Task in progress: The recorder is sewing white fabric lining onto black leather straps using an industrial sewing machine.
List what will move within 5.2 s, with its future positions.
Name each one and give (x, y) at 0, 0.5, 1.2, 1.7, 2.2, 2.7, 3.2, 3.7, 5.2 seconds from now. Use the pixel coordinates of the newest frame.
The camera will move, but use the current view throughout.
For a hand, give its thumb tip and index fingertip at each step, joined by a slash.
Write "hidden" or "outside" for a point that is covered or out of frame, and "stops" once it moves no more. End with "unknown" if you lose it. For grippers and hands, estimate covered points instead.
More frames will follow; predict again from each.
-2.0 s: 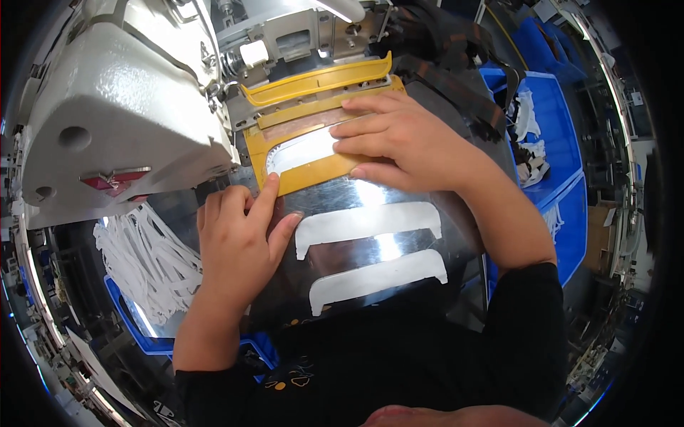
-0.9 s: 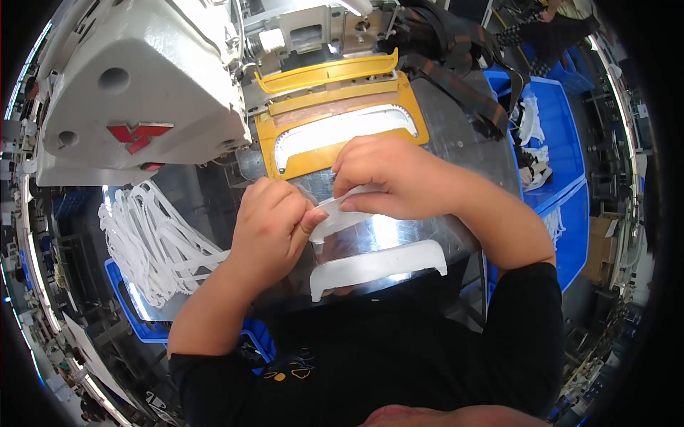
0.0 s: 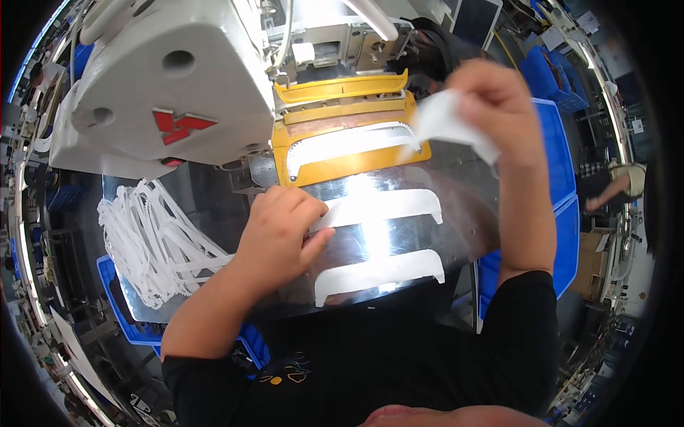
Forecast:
white fabric lining piece: (449, 121) (330, 150) (349, 141) (347, 143) (340, 146) (332, 145) (332, 145) hidden hidden
dark plaid strap piece: hidden hidden hidden hidden hidden (449, 115) (371, 146) (317, 147) (350, 142)
left hand: (327, 236)/(318, 217) (328, 226)/(306, 170) (323, 234)/(288, 172) (319, 234)/(284, 172) (315, 235)/(281, 174) (314, 233)/(281, 180) (320, 228)/(288, 183) (327, 228)/(300, 171) (304, 230)/(284, 174)
right hand: (448, 107)/(442, 106) (315, 148)/(323, 138) (383, 135)/(391, 117) (410, 141)/(424, 125) (432, 158)/(417, 149) (437, 100)/(445, 92) (362, 133)/(356, 126) (317, 145)/(325, 136) (389, 129)/(412, 134)

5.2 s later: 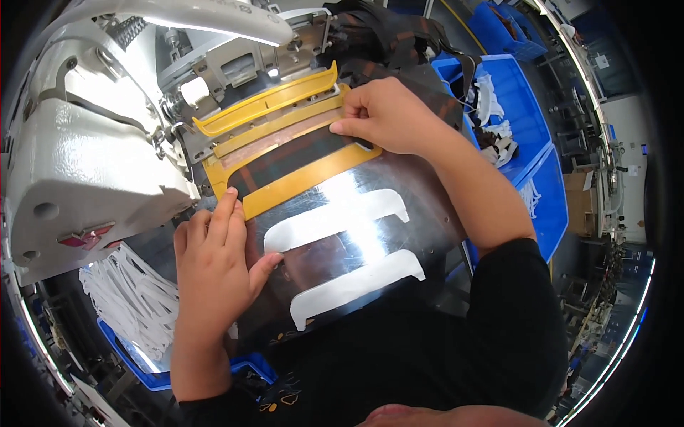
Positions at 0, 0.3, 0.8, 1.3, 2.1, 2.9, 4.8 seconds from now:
left hand: (268, 257)/(232, 208) (267, 259)/(230, 210) (266, 258)/(228, 212) (266, 260)/(229, 214) (254, 234)/(233, 228) outside/(129, 426) outside
right hand: (331, 130)/(359, 129) (329, 133)/(357, 130) (367, 147)/(379, 135) (390, 161)/(365, 150) (352, 85)/(343, 79) (483, 286)/(476, 317) unknown

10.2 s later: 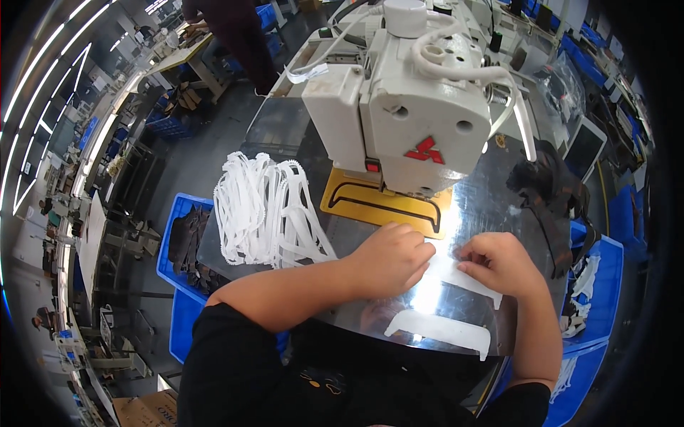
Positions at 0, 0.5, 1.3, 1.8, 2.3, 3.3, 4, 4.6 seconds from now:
yellow hinged sewing template: (385, 205) (385, 205) (440, 217) (469, 216) stops
dark plaid strap piece: hidden hidden hidden (466, 218) (466, 218) (428, 223) hidden hidden
left hand: (420, 266)/(428, 253) (429, 266)/(430, 247) (434, 272)/(430, 256) (435, 270)/(430, 256) (436, 272)/(430, 259) (362, 242)/(366, 228) (263, 252)/(257, 235) (308, 254)/(309, 246)
right hand: (463, 269)/(464, 259) (466, 234)/(473, 222) (486, 230)/(487, 214) (524, 201)/(519, 186) (493, 250)/(497, 229) (538, 225)/(539, 217) (505, 231)/(504, 231) (491, 243)/(491, 245)

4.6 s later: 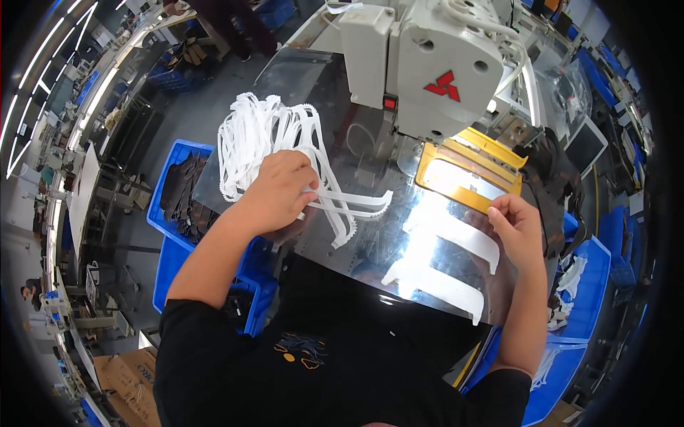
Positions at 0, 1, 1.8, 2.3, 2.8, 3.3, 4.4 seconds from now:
white serrated fabric strip: (337, 195) (459, 193) (470, 182) (473, 175) (474, 178) (476, 174) (431, 164)
left hand: (312, 196)/(314, 188) (422, 187)/(423, 182) (409, 228)/(423, 187) (411, 227)/(428, 184) (409, 216)/(415, 173) (408, 214)/(419, 178) (427, 226)/(433, 209)
right hand: (491, 210)/(491, 213) (500, 204)/(503, 217) (503, 200)/(507, 210) (502, 204)/(508, 215) (500, 208)/(520, 217) (503, 212)/(511, 203) (447, 242)/(451, 218)

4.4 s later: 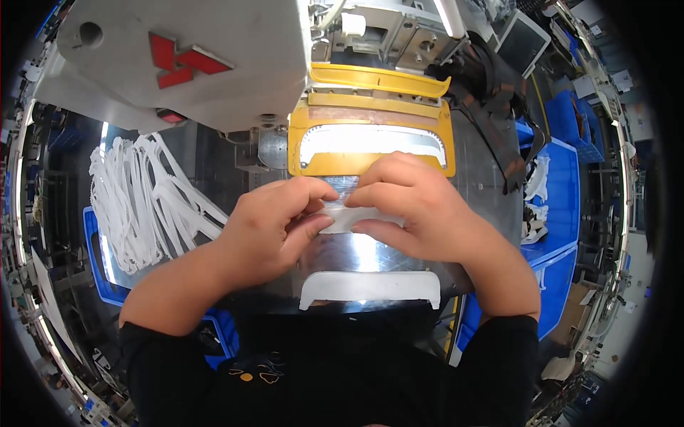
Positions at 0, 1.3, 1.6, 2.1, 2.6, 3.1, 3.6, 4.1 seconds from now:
white fabric lining piece: (361, 219) (357, 141) (346, 143) (343, 143) (359, 140) (375, 140) stops
left hand: (327, 224)/(326, 201) (330, 242)/(331, 208) (328, 233)/(331, 183) (322, 223)/(314, 161) (313, 212)/(308, 165) (302, 204)/(299, 163) (293, 204)/(290, 164) (297, 208)/(288, 166)
right hand: (362, 234)/(355, 205) (335, 136)/(343, 134) (335, 135)/(345, 128) (332, 135)/(341, 126) (355, 136)/(385, 127) (421, 147)/(441, 155) (428, 154)/(449, 158) (452, 183)/(444, 172)

